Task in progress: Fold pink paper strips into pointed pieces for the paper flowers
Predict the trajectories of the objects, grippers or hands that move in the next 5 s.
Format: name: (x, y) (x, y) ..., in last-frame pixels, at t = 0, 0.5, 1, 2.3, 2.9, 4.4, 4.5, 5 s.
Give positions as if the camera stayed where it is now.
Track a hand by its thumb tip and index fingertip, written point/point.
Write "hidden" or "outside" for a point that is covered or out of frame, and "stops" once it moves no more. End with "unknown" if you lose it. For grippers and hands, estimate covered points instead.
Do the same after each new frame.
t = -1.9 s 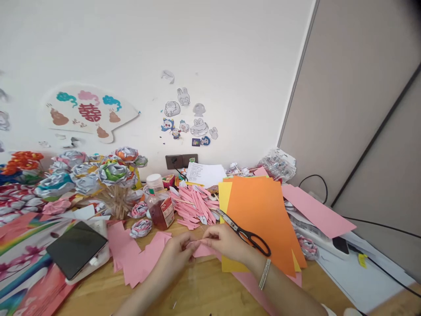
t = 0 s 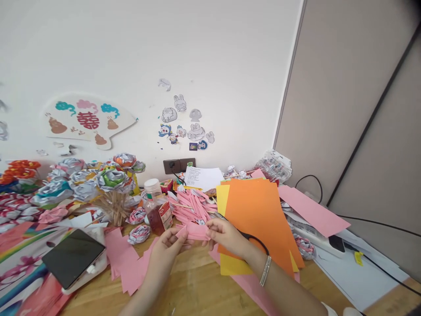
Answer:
pink paper strip: (197, 232) (199, 234) (198, 235) (199, 245) (202, 246) (196, 245) (196, 245) (203, 252)
left hand: (189, 231)/(186, 233) (193, 234)/(195, 239) (191, 235)/(195, 230) (200, 242)/(198, 251) (200, 243)/(198, 253) (196, 246)/(197, 247) (197, 244)/(198, 247) (201, 252)/(197, 264)
right hand: (204, 236)/(203, 233) (206, 233)/(205, 232) (208, 231)/(200, 227) (202, 242)/(201, 246) (204, 241)/(207, 249) (202, 244)/(199, 244) (201, 244)/(200, 245) (197, 255)/(197, 250)

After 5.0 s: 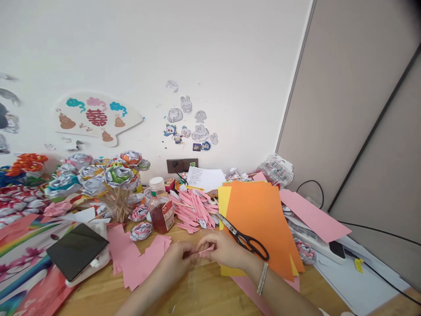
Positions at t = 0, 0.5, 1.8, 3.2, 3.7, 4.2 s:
pink paper strip: (204, 251) (204, 248) (200, 230) hidden hidden hidden
pink paper strip: (152, 255) (152, 255) (152, 255) (152, 255) (167, 241) (178, 231)
left hand: (203, 251)/(198, 262) (205, 249)/(199, 266) (193, 231)/(187, 238) (171, 267)/(162, 282) unknown
right hand: (198, 254)/(198, 249) (202, 250)/(205, 251) (211, 228)/(213, 234) (208, 219)/(208, 227) (203, 245)/(203, 252) (198, 242)/(194, 242)

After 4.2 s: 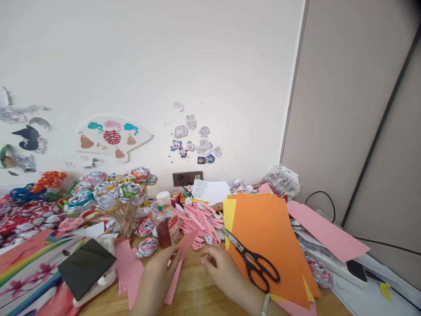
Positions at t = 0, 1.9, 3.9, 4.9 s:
pink paper strip: (184, 248) (203, 271) (211, 268) (224, 225)
left hand: (181, 253)/(184, 258) (207, 266)/(203, 283) unknown
right hand: (204, 260)/(200, 259) (205, 254)/(215, 258) (210, 249)/(211, 255) (228, 201)/(230, 212)

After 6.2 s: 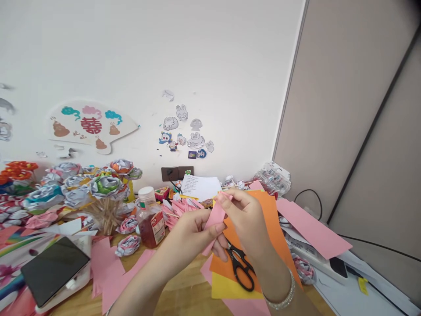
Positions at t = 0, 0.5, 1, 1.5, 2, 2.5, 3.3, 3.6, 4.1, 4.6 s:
pink paper strip: (215, 222) (217, 208) (205, 200) (212, 215) (207, 222) (208, 225) (208, 226) (180, 202) (195, 204) (191, 204)
left hand: (228, 224)/(224, 240) (217, 218)/(212, 221) (193, 199)/(189, 213) (201, 210)/(198, 224) (205, 213)/(204, 226) (202, 211)/(191, 226) (201, 214)/(190, 230) (168, 197)/(156, 214) (180, 197)/(170, 216) (177, 198)/(173, 219)
right hand: (220, 195)/(219, 206) (230, 187)/(230, 199) (225, 194)/(224, 197) (215, 214)/(211, 209) (209, 222)/(211, 233) (209, 222)/(213, 232) (201, 230)/(216, 232) (211, 218)/(220, 226) (204, 206)/(205, 234) (213, 203)/(211, 228)

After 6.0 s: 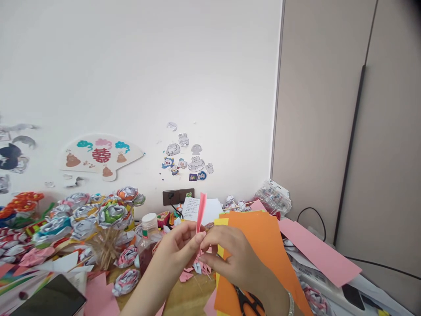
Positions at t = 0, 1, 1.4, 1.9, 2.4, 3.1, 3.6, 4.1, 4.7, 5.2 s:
pink paper strip: (201, 215) (207, 224) (205, 227) (204, 223) (208, 221) (208, 223) (206, 221) (209, 247) (210, 265) (208, 261)
left hand: (209, 229)/(207, 236) (207, 230)/(210, 250) (205, 233)/(209, 235) (208, 237)/(205, 230) (216, 241)/(209, 234) (219, 247)/(211, 233) (213, 240)/(210, 233) (197, 243)/(204, 242) (204, 234)/(202, 249) (200, 229)/(197, 248)
right hand: (201, 256)/(202, 256) (207, 248)/(204, 235) (207, 253)/(207, 251) (209, 249)/(210, 250) (210, 240)/(211, 238) (214, 240)/(209, 236) (216, 236)/(210, 225) (205, 245)/(202, 240) (210, 232)/(207, 231) (210, 238)/(201, 234)

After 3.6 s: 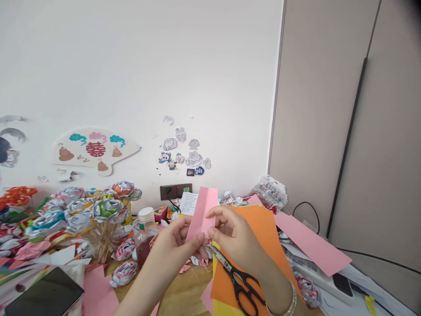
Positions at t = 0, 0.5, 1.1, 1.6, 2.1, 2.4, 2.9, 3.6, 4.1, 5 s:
pink paper strip: (203, 215) (205, 240) (205, 257) (204, 253) (203, 250) (206, 254) (210, 267) (202, 241) (202, 219) (199, 239)
left hand: (209, 233)/(206, 226) (193, 236)/(200, 235) (200, 227)/(197, 242) (196, 223)/(193, 241) (199, 227)/(197, 242) (198, 230)/(192, 252) (200, 230)/(200, 244) (197, 232)/(199, 241) (197, 226)/(191, 240) (202, 233)/(200, 249)
right hand: (212, 229)/(206, 219) (201, 237)/(198, 233) (206, 225)/(204, 224) (206, 231)/(197, 227) (202, 229)/(199, 231) (202, 230)/(203, 237) (206, 232)/(206, 243) (205, 231)/(201, 235) (217, 217)/(215, 202) (209, 225)/(200, 226)

